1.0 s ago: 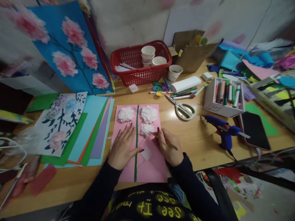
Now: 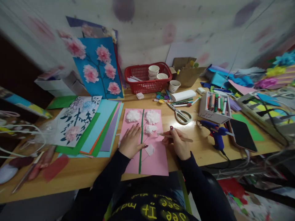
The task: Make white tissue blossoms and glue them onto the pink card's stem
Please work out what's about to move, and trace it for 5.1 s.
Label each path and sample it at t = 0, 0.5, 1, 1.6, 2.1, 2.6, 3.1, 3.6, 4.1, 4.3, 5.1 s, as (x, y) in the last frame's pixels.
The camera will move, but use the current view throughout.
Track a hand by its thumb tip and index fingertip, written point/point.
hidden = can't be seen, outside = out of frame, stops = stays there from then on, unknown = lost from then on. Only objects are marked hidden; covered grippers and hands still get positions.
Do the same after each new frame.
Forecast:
wooden pencil: (175, 137) (169, 135) (160, 134) (168, 133) (171, 135) (166, 137) (168, 138) (162, 137) (155, 132) (155, 129) (169, 131)
left hand: (145, 144)/(142, 128) (145, 144)/(142, 128) (146, 143)/(143, 127) (145, 144)/(142, 128) (145, 144)/(142, 128) (145, 144)/(142, 128) (144, 143)/(143, 127) (143, 143)/(142, 129) (143, 143)/(142, 129) (143, 143)/(141, 129) (145, 140)/(147, 131)
right hand: (171, 125)/(165, 135) (161, 126)/(158, 135) (154, 132)/(160, 141) (159, 124)/(157, 133) (163, 126)/(160, 134) (158, 134)/(157, 136) (159, 131)/(159, 135) (156, 130)/(157, 133) (151, 127)/(152, 133) (148, 125)/(149, 127) (160, 126)/(159, 136)

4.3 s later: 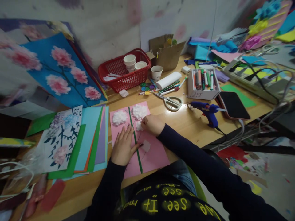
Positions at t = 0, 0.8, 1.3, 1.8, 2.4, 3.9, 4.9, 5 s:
wooden pencil: (147, 125) (160, 124) (156, 124) (153, 124) (158, 123) (159, 123) (153, 121) (154, 122)
left hand: (138, 142)/(133, 128) (139, 139)/(139, 129) (141, 139)/(135, 122) (141, 139)/(136, 123) (141, 139)/(135, 123) (141, 140)/(140, 128) (143, 140)/(142, 128) (144, 140)/(144, 126)
right hand: (138, 123)/(141, 124) (150, 121)/(151, 131) (146, 121)/(150, 131) (145, 123)/(148, 131) (149, 121)/(149, 131) (148, 120)/(149, 130) (145, 123)/(147, 131) (145, 121)/(148, 130)

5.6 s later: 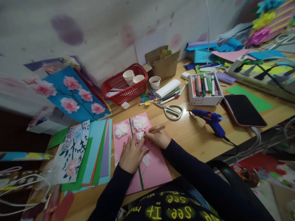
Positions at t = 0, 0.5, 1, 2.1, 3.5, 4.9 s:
wooden pencil: (155, 131) (158, 132) (162, 133) (167, 133) (146, 133) (146, 133)
blue hot glue gun: (210, 119) (210, 119) (210, 119) (210, 119) (180, 139) (154, 144)
left hand: (145, 149)/(143, 137) (145, 148)/(143, 138) (141, 148)/(137, 135) (136, 135)/(136, 137) (139, 135)/(141, 136) (140, 136)/(141, 135)
right hand: (144, 133)/(147, 140) (148, 133)/(150, 139) (150, 133)/(152, 140) (153, 127)/(155, 136) (172, 141)/(177, 143) (151, 146)/(159, 150)

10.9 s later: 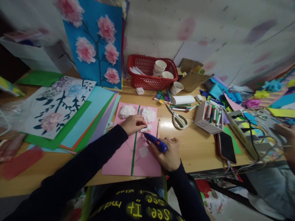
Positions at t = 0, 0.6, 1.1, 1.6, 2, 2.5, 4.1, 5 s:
blue hot glue gun: (157, 142) (160, 144) (166, 140) (165, 142) (163, 143) (162, 144) (181, 141) (201, 142)
left hand: (145, 126)/(147, 127) (145, 126)/(147, 127) (145, 126)/(147, 126) (145, 126)/(147, 126) (145, 126)/(147, 126) (145, 126)/(147, 127) (142, 149)/(141, 151) (145, 149)/(146, 152)
right hand: (150, 142)/(154, 149) (152, 142)/(157, 150) (159, 138)/(161, 145) (158, 140)/(162, 149) (156, 141)/(159, 148) (153, 143)/(156, 150) unknown

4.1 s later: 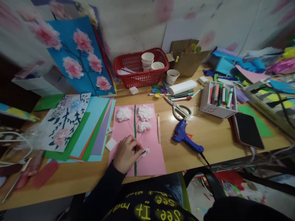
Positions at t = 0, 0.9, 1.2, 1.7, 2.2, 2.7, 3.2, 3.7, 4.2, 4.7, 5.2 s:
wooden pencil: (159, 128) (159, 128) (159, 128) (159, 128) (159, 128) (159, 128) (159, 128) (170, 127) (176, 132) (177, 131) (177, 153)
blue hot glue gun: (183, 134) (207, 131) (216, 130) stops
thin white tissue square: hidden hidden hidden hidden (147, 148) (144, 149) (130, 144) (135, 143) (141, 142) (141, 141) (143, 139)
left hand: (143, 148)/(141, 151) (144, 149)/(145, 151) (145, 149)/(146, 151) (145, 151)/(147, 152) (143, 151)/(147, 152) (138, 146)/(139, 146) (127, 140)/(124, 140) (136, 145)/(131, 137) (142, 144)/(137, 137) (143, 144)/(137, 137) (145, 139)/(139, 131)

